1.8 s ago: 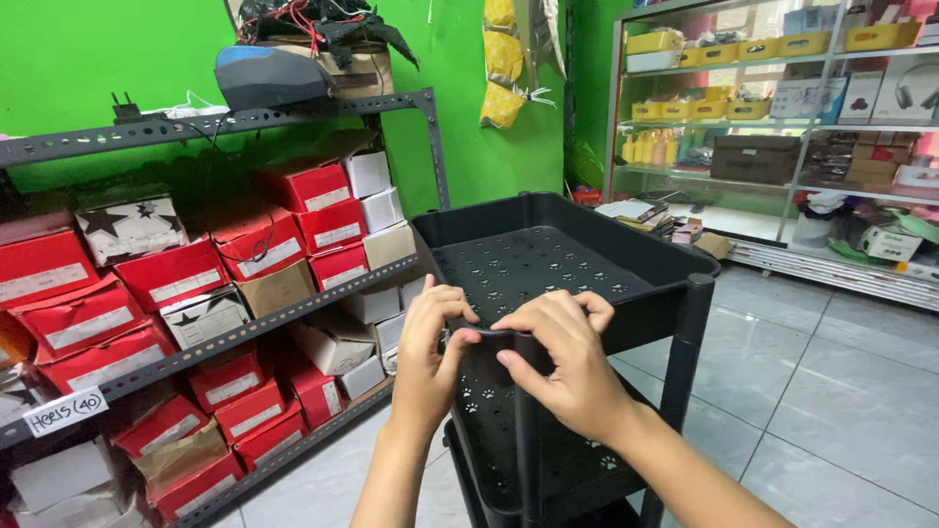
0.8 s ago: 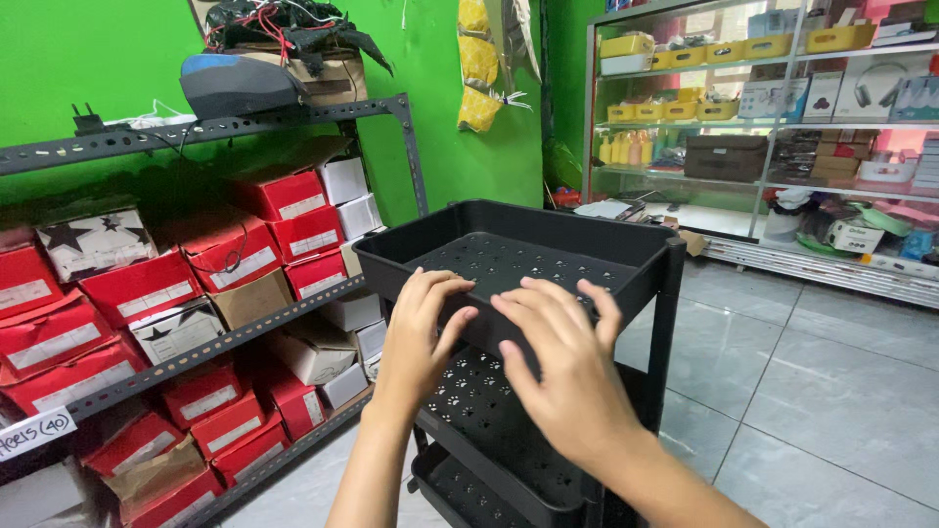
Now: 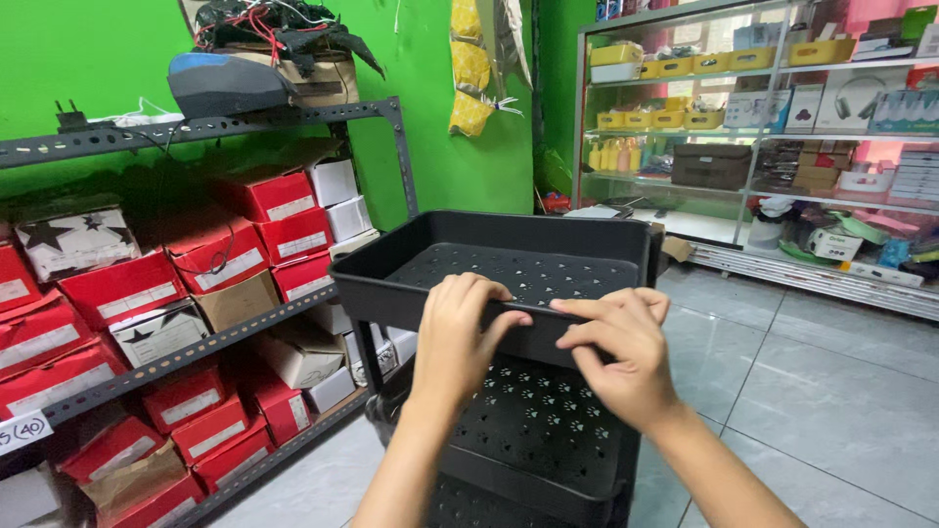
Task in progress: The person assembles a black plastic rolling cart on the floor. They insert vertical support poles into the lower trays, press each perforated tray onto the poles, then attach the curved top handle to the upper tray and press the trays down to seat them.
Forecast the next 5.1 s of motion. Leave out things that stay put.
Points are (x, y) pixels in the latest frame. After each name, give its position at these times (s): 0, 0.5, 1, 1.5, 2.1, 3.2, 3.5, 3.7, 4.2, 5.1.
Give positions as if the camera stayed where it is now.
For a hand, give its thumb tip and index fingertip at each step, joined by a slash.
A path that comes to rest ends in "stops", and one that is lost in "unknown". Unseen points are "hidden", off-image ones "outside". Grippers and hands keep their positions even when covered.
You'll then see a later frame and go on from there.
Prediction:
black three-tier plastic cart: (506, 374) (501, 373) (500, 381) (499, 375) (518, 375) (517, 368) (532, 369) (533, 367) (532, 366) (517, 355)
left hand: (528, 318)/(501, 297) (519, 306)/(504, 283) (431, 307)/(414, 292) (461, 303)/(444, 291) (478, 313)/(480, 298) (433, 338)/(429, 320) (512, 347)/(503, 327) (550, 347)/(539, 327) (486, 328)/(492, 308) (505, 339)/(493, 309)
right hand: (576, 340)/(571, 346) (599, 300)/(589, 300) (482, 315)/(478, 290) (515, 310)/(511, 288) (557, 306)/(555, 287) (491, 327)/(494, 314) (559, 321)/(557, 314) (585, 303)/(582, 316) (555, 319)/(532, 296) (538, 334)/(512, 317)

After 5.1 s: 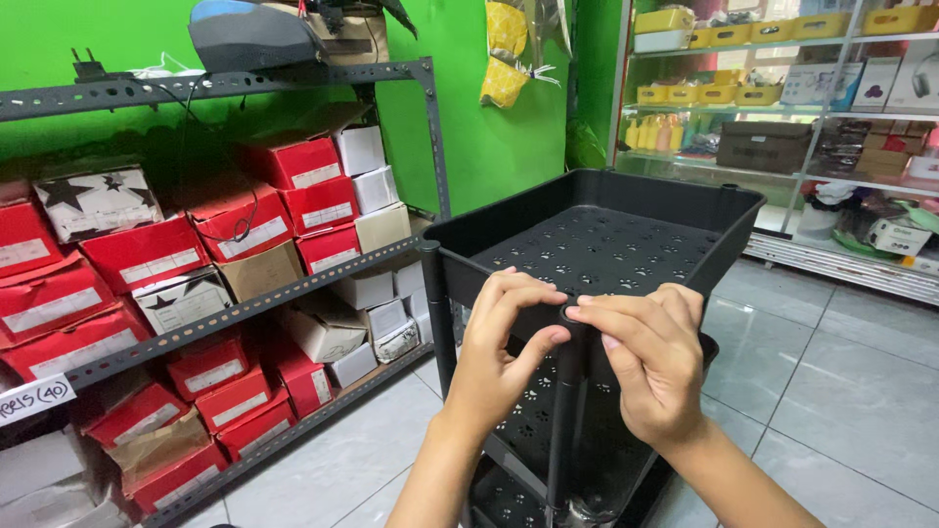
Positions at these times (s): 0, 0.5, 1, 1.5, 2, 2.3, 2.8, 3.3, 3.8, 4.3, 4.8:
black three-tier plastic cart: (584, 355) (583, 364) (564, 367) (562, 374) (568, 381) (564, 384) (573, 375) (574, 375) (586, 366) (584, 366) (587, 382)
left hand: (568, 336)/(556, 300) (557, 331)/(531, 294) (625, 338)/(579, 311) (668, 324)/(612, 301) (451, 284)/(452, 270) (441, 310)/(441, 286) (470, 317)/(461, 292) (482, 326)/(472, 303) stops
right hand: (611, 334)/(580, 311) (603, 331)/(603, 292) (668, 330)/(678, 317) (703, 311)/(702, 284) (564, 305)/(565, 285) (503, 312)/(494, 287) (528, 310)/(508, 292) (531, 342)/(499, 301) (533, 341)/(507, 305) (533, 343)/(504, 308) (535, 353)/(503, 302)

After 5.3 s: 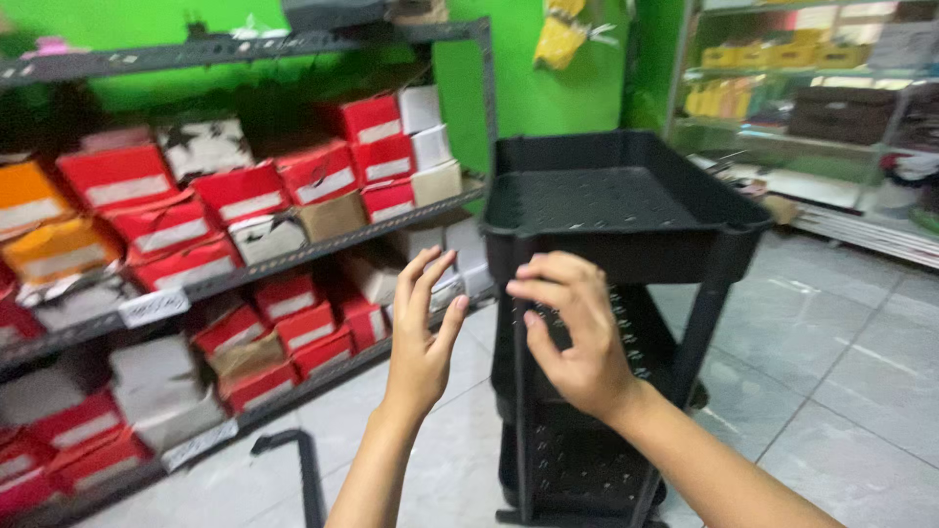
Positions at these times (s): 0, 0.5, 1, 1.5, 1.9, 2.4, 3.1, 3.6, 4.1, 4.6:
black curved cart handle: (311, 484) (311, 484) (286, 518) (302, 513) (300, 497) (313, 456) (395, 379) (465, 311) (588, 197) (684, 118)
left hand: (464, 300)/(450, 256) (305, 518)/(294, 491) outside outside outside (352, 508)/(340, 482) (438, 440)/(416, 381) (500, 384)/(469, 309) (599, 257)/(574, 198) (695, 202)/(677, 143)
right hand: (528, 315)/(518, 287) (349, 501)/(348, 449) outside/(325, 501) outside/(333, 520) outside/(337, 502) (339, 489)/(346, 455) (440, 434)/(413, 420) (512, 413)/(483, 356) (632, 419)/(600, 372) (648, 385)/(658, 329)

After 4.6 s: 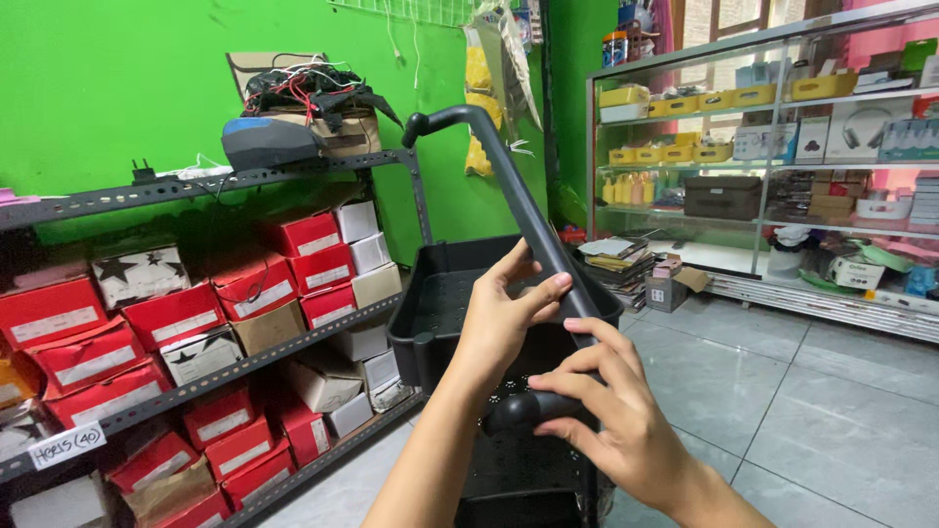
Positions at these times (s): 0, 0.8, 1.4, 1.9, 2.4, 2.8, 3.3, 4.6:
black three-tier plastic cart: (506, 374) (497, 378) (502, 384) (504, 380) (501, 382) (505, 384) (502, 384) (492, 388)
black curved cart handle: (531, 227) (595, 201) (585, 201) (586, 216) (588, 225) (589, 228) (587, 228) (588, 236)
left hand: (563, 281)/(549, 238) (569, 348)/(552, 331) (577, 375)/(548, 341) (580, 359)/(567, 318) (573, 325)/(573, 311) (573, 327)/(572, 314) (570, 330)/(565, 315) (572, 386)/(537, 335)
right hand: (541, 434)/(539, 385) (597, 353)/(601, 316) (612, 334)/(610, 300) (610, 332)/(606, 300) (603, 335)/(595, 301) (599, 336)/(588, 305) (591, 335)/(573, 310) (574, 357)/(578, 340)

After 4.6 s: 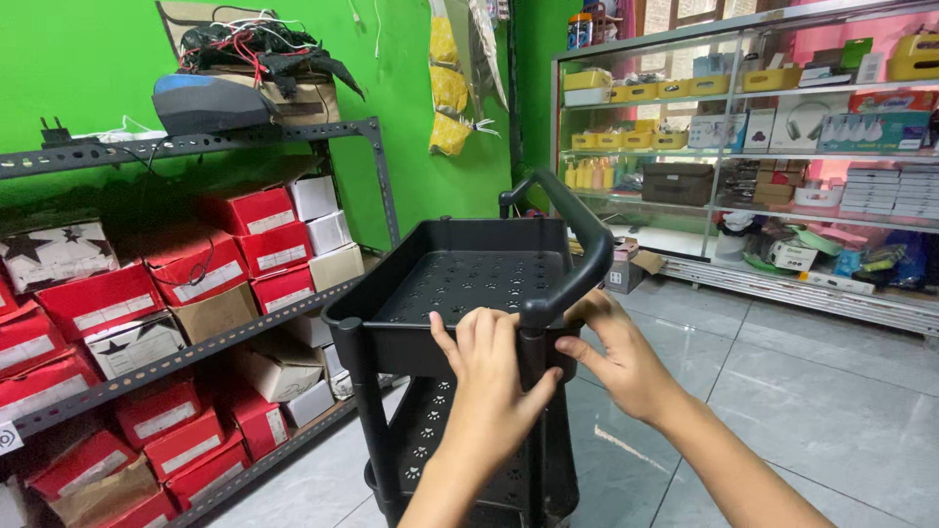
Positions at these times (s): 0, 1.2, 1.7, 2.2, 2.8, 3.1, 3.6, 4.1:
black three-tier plastic cart: (467, 374) (456, 379) (481, 384) (475, 384) (477, 384) (483, 387) (471, 383) (468, 376)
black curved cart handle: (575, 216) (560, 219) (516, 234) (498, 233) (501, 234) (490, 236) (465, 238) (462, 240)
left hand: (558, 377)/(521, 323) (500, 392)/(541, 343) (425, 398)/(463, 353) (402, 413)/(427, 361) (493, 353)/(494, 288) (491, 359)/(480, 308) (435, 362)/(428, 314) (535, 332)/(523, 292)
right hand: (559, 345)/(563, 328) (553, 335)/(547, 285) (505, 347)/(524, 303) (470, 356)/(495, 309) (540, 309)/(556, 284) (522, 320)/(547, 295) (481, 333)/(510, 311) (558, 322)/(578, 298)

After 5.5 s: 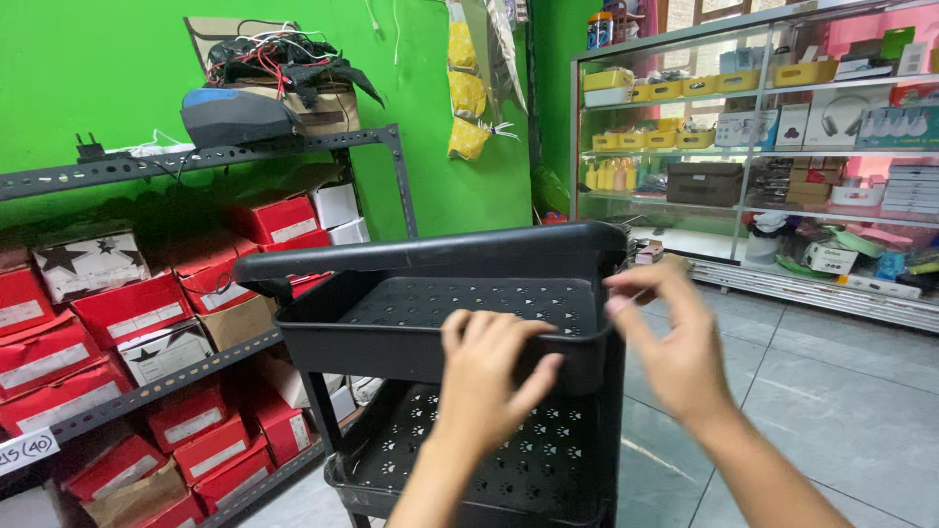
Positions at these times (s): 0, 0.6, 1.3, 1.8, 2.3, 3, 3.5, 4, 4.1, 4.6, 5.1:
black three-tier plastic cart: (462, 393) (465, 392) (443, 397) (440, 398) (443, 400) (441, 395) (444, 394) (450, 399) (457, 400) (477, 393) (468, 398)
black curved cart handle: (433, 252) (419, 257) (396, 260) (397, 265) (397, 279) (395, 281) (399, 280) (419, 274) (429, 275) (464, 275) (466, 276)
left hand: (554, 360)/(545, 331) (604, 354)/(576, 352) (560, 363)/(532, 359) (559, 364)/(529, 363) (562, 366)/(532, 360) (555, 375)/(516, 354) (530, 374)/(494, 341) (492, 350)/(466, 330) (512, 349)/(486, 331) (549, 350)/(541, 315) (435, 352)/(416, 326)
right hand: (615, 308)/(615, 285) (608, 274)/(596, 255) (578, 310)/(579, 279) (579, 319)/(579, 288) (621, 309)/(569, 301) (568, 364)/(574, 302) (574, 345)/(574, 297) (600, 336)/(602, 286) (620, 332)/(621, 284) (632, 349)/(679, 311) (485, 366)/(482, 320)

